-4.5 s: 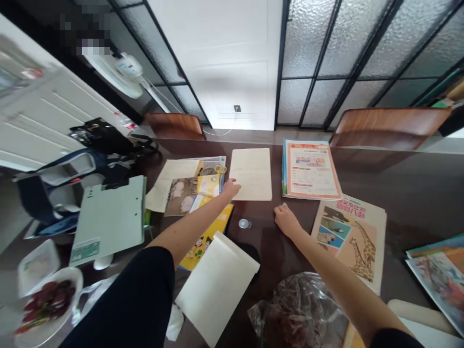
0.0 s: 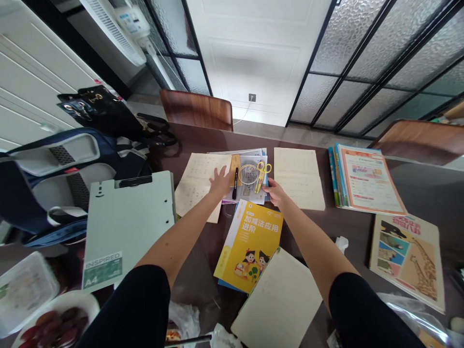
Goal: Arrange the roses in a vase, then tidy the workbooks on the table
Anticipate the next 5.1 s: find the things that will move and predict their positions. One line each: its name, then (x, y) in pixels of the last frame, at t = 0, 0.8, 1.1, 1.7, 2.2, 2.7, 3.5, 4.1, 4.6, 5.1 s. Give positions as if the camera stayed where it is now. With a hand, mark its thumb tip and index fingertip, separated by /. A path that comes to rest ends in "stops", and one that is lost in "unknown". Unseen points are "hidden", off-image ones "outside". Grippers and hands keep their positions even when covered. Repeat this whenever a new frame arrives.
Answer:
stack of plastic folders with scissors and pen: (249, 176) (312, 195) (406, 302) outside outside outside stops
tan exercise notebook: (235, 168) (271, 174) (336, 254) outside outside outside outside outside outside outside
left hand: (227, 186)/(234, 172) (237, 176)/(251, 181) (341, 313)/(337, 275) outside outside outside outside outside outside outside
right hand: (260, 187)/(263, 181) (363, 230)/(362, 210) outside outside outside outside outside outside outside outside

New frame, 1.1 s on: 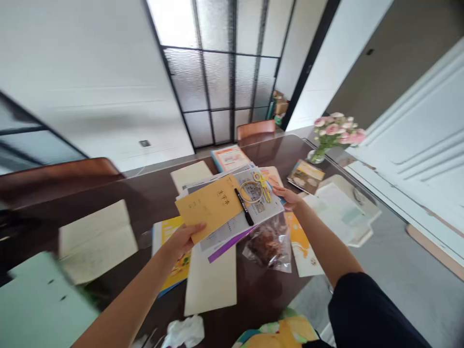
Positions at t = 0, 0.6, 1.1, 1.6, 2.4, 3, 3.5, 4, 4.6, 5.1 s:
stack of plastic folders with scissors and pen: (243, 203) (312, 180) (311, 181) (312, 175) stops
tan exercise notebook: (210, 206) (299, 183) (304, 182) (298, 181) (305, 189) (313, 186) (306, 188) stops
left hand: (205, 225)/(208, 213) (310, 192)/(306, 187) (310, 190)/(309, 192) (310, 186)/(305, 188) (303, 181)/(297, 184) (325, 195)/(319, 196) (308, 184)/(302, 188) (307, 181)/(300, 188) (293, 181)/(286, 180) (299, 180)/(292, 181)
right hand: (270, 189)/(266, 189) (334, 174)/(334, 171) (327, 178)/(329, 175) (323, 185)/(322, 185) (324, 192)/(320, 191) (334, 186)/(321, 185) (327, 193)/(323, 191) stops

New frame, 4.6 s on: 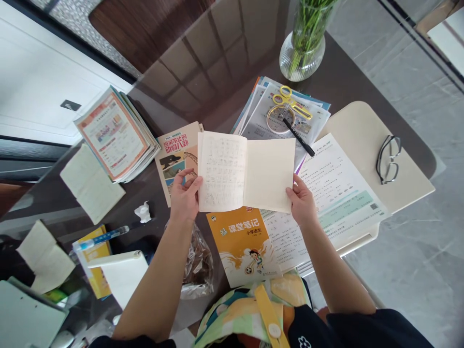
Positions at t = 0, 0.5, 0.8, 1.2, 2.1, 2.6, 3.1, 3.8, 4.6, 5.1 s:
tan exercise notebook: (246, 174) (250, 173) (252, 173) (260, 175) (189, 267) hidden outside outside outside outside
pale green clipboard folder: (29, 317) (29, 317) (29, 317) (29, 317) (29, 317) (29, 317) (29, 317) (18, 298) (52, 262) (52, 262)
left hand: (201, 177)/(194, 172) (211, 174)/(206, 172) (218, 176)/(212, 174) (232, 176)/(234, 181) unknown
right hand: (286, 187)/(289, 172) (287, 189)/(290, 172) (287, 189)/(293, 170) (295, 185)/(287, 175) (279, 241)/(281, 205) outside outside outside outside outside

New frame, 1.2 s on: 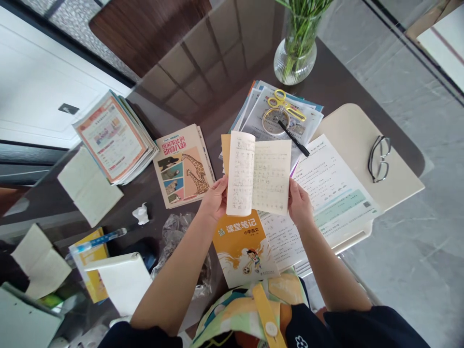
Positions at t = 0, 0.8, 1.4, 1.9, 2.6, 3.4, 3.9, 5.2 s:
tan exercise notebook: (255, 175) (186, 262) hidden outside outside outside outside outside
pale green clipboard folder: (28, 319) (28, 319) (28, 319) (28, 319) (16, 301) (50, 264) stops
right hand: (290, 184)/(283, 175) (273, 237)/(276, 203) outside outside outside outside outside outside

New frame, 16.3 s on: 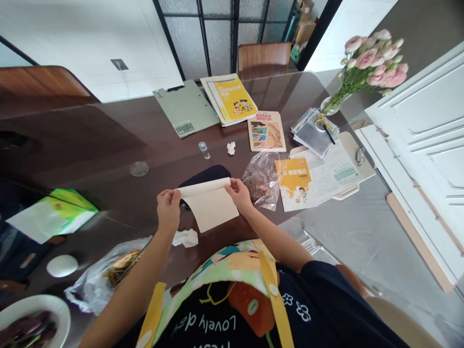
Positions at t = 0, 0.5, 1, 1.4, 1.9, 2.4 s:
white flip notepad: (210, 202) (209, 198) (214, 209) (217, 208) (206, 185) (200, 198)
left hand: (178, 192)/(180, 195) (192, 209)/(188, 202) (188, 214)/(189, 207) (194, 208)/(193, 203) (173, 188)/(176, 189) (149, 185)/(155, 185)
right hand: (225, 185)/(227, 182) (232, 196)/(230, 198) (235, 212)/(229, 211) (230, 191)/(228, 190) (234, 192)/(230, 169) (232, 214)/(226, 171)

